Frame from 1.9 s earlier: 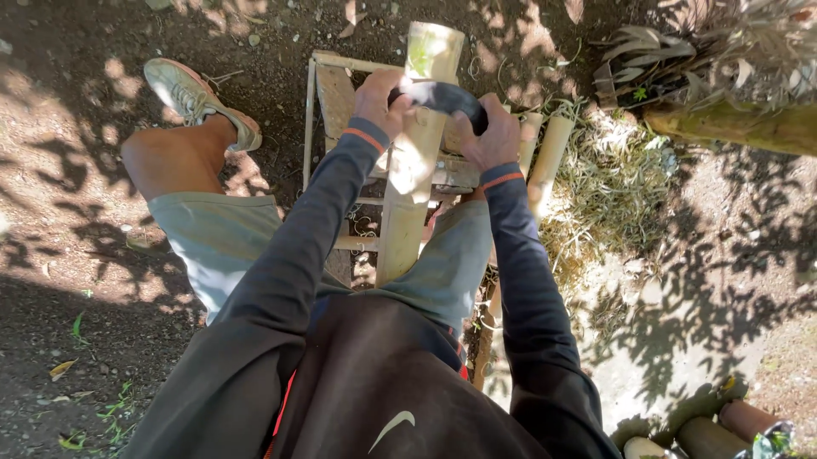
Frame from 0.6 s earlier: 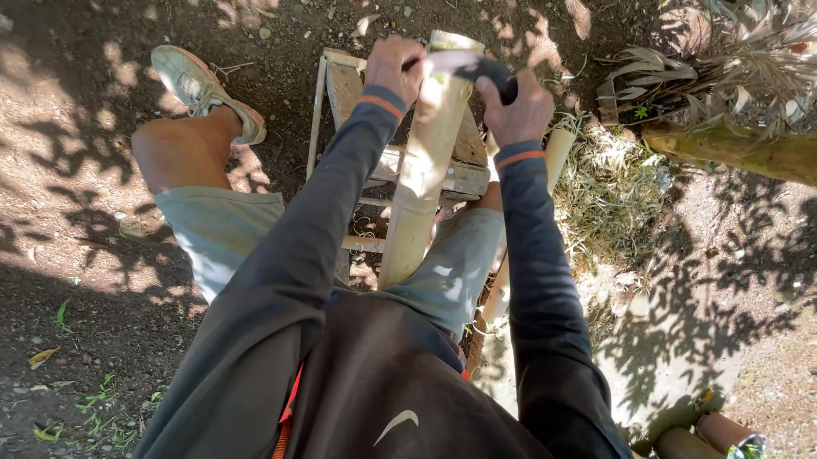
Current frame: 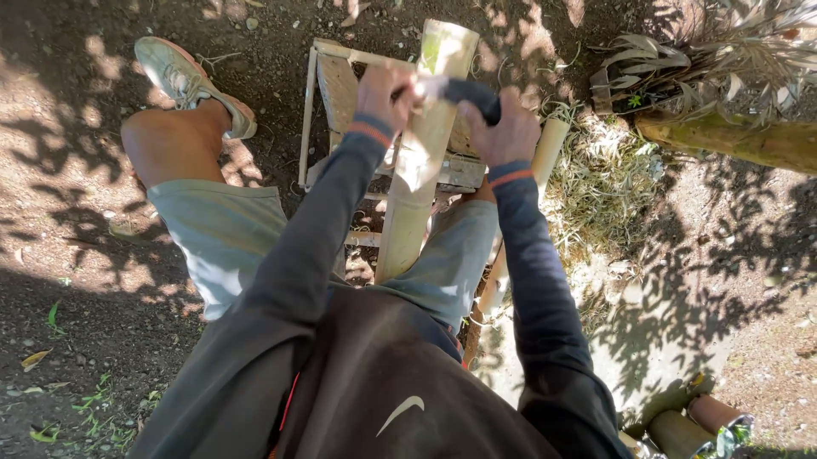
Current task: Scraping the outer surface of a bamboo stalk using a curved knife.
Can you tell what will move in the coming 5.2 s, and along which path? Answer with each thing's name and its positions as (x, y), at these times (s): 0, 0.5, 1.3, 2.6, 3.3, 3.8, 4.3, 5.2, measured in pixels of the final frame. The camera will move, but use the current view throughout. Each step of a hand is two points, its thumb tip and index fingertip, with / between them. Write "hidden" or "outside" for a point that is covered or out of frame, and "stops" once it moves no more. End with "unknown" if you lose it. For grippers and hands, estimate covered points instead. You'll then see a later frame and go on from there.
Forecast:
curved knife: (465, 92) (479, 31) (478, 31) (526, 119) (529, 56) (490, 23) (481, 77) (481, 91)
pale bamboo stalk with green patch: (419, 156) (419, 156) (419, 156) (424, 150) (435, 134) (424, 141) stops
left hand: (413, 85)/(411, 78) (431, 34)/(423, 20) (427, 31)/(425, 27) (446, 110)/(439, 88) (449, 104)/(423, 69) (439, 20)/outside (430, 83)/(429, 62) (431, 105)/(428, 97)
right hand: (462, 105)/(494, 112) (476, 46)/(512, 51) (478, 48)/(510, 65) (528, 138)/(537, 163) (532, 84)/(544, 101) (479, 34)/(514, 52) (470, 87)/(497, 93) (471, 104)/(503, 105)

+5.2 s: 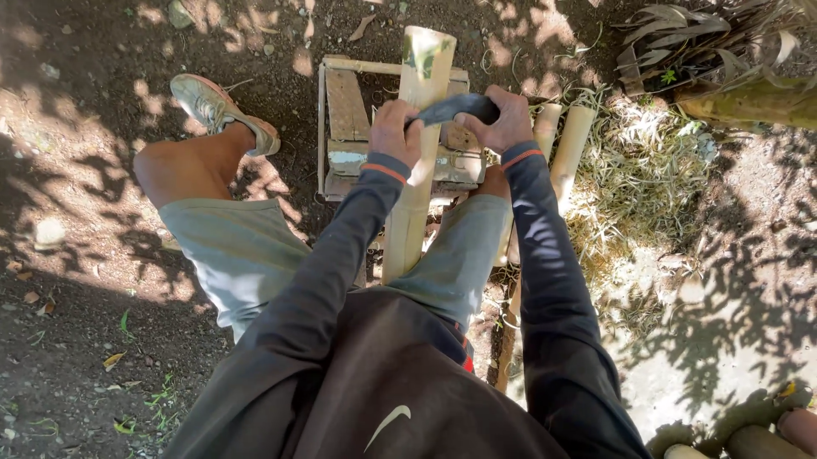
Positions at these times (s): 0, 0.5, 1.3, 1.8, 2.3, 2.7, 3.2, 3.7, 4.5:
curved knife: (465, 105) (466, 40) (461, 33) (446, 120) (454, 56) (454, 53) (451, 139) (451, 60) (445, 45)
left hand: (416, 126)/(411, 118) (412, 44)/(406, 38) (411, 30)/(402, 24) (396, 130)/(387, 130) (401, 49)/(399, 50) (396, 50)/(396, 50) (398, 153)/(390, 152) (395, 70)/(393, 64) (395, 53)/(391, 55)
right hand: (456, 119)/(490, 115) (459, 54)/(494, 67) (456, 47)/(488, 56) (439, 136)/(474, 138) (452, 73)/(484, 82) (453, 69)/(484, 80) (444, 148)/(477, 146) (450, 80)/(483, 85) (445, 63)/(475, 66)

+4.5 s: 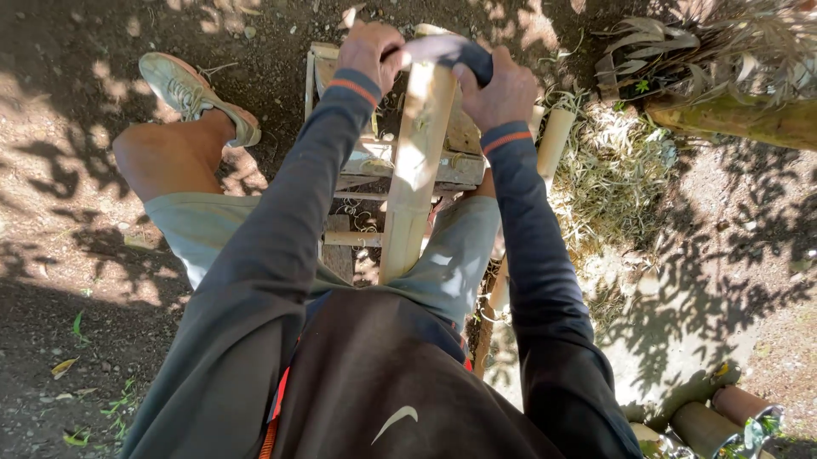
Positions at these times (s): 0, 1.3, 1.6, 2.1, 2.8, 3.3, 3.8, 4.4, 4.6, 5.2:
curved knife: (457, 50) (430, 104) (439, 96) (442, 85) (442, 49) (436, 42) (441, 47) (430, 62) (418, 132) (470, 15)
pale bamboo stalk with green patch: (416, 158) (416, 158) (416, 158) (416, 158) (424, 141) (418, 148) stops
left hand: (402, 52)/(398, 55) (374, 45)/(375, 56) (376, 14)/(378, 29) (378, 3)/outside (437, 154)/(413, 134) (440, 193)/(397, 178) stops
right hand: (456, 69)/(486, 74) (482, 119)/(488, 97) (482, 85)/(490, 88) (485, 66)/(493, 71) (498, 66)/(497, 59) (495, 41)/(504, 46) (498, 51)/(505, 41) (485, 55)/(493, 58) (467, 84)/(481, 85) (514, 41)/(525, 38)

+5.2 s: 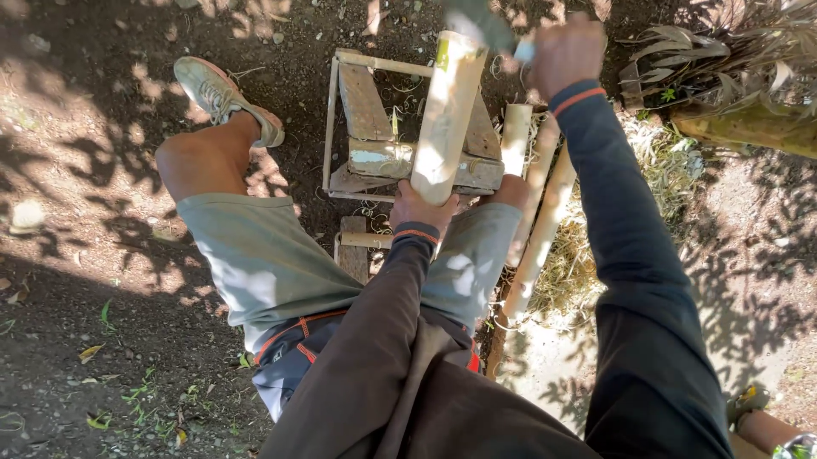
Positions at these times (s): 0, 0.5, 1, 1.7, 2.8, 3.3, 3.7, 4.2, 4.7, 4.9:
curved knife: (492, 29) (447, 113) (447, 134) (495, 45) (465, 80) (493, 39) (470, 69) (474, 68) (476, 67) (440, 114)
right hand: (537, 56)/(548, 53) (525, 94)/(521, 93) (498, 104)/(510, 109) (557, 45)/(558, 55) (524, 74)/(525, 71) (543, 50)/(553, 46) (524, 87)/(525, 63) (524, 78)/(535, 68) (518, 82)/(537, 67) (496, 106)/(495, 99)

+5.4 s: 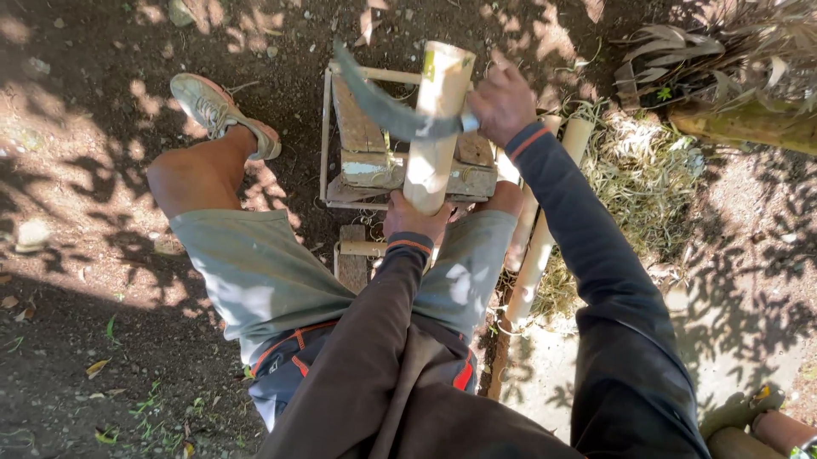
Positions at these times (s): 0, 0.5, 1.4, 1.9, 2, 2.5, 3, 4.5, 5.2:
curved knife: (426, 129) (432, 132) (434, 86) (431, 96) (421, 132) (434, 134) (421, 121) (469, 71) (477, 57)
right hand: (477, 108)/(476, 105) (481, 102)/(487, 105) (492, 83)/(503, 78) (485, 76)/(492, 85) (469, 101)/(478, 107) (484, 112)/(491, 115) (475, 95)/(475, 96) (493, 89)/(501, 90) (508, 82)/(512, 76)

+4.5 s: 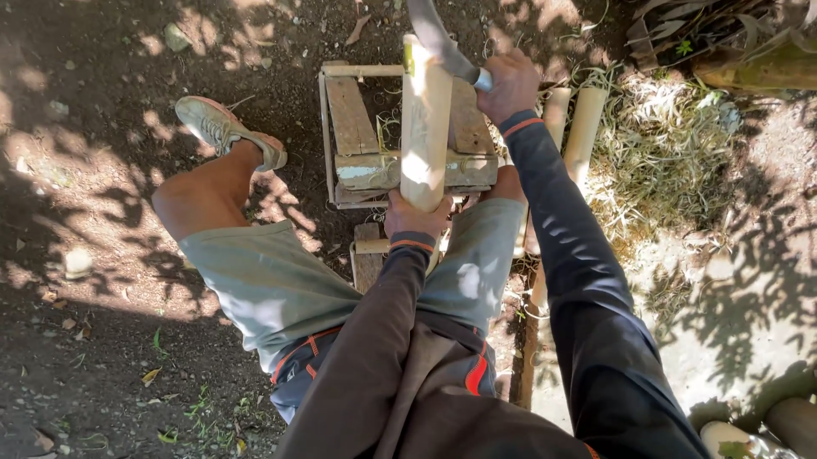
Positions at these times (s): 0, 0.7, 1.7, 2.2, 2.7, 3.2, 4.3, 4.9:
curved knife: (454, 62) (461, 48) (446, 69) (506, 31) (441, 86) (434, 57) (413, 93) (427, 134)
right hand: (482, 78)/(489, 79) (496, 69)/(498, 63) (479, 86)/(485, 83) (505, 59)/(513, 60) (481, 92)/(483, 87) (498, 38)/(506, 35) (468, 63)/(472, 65) (479, 93)/(488, 95)

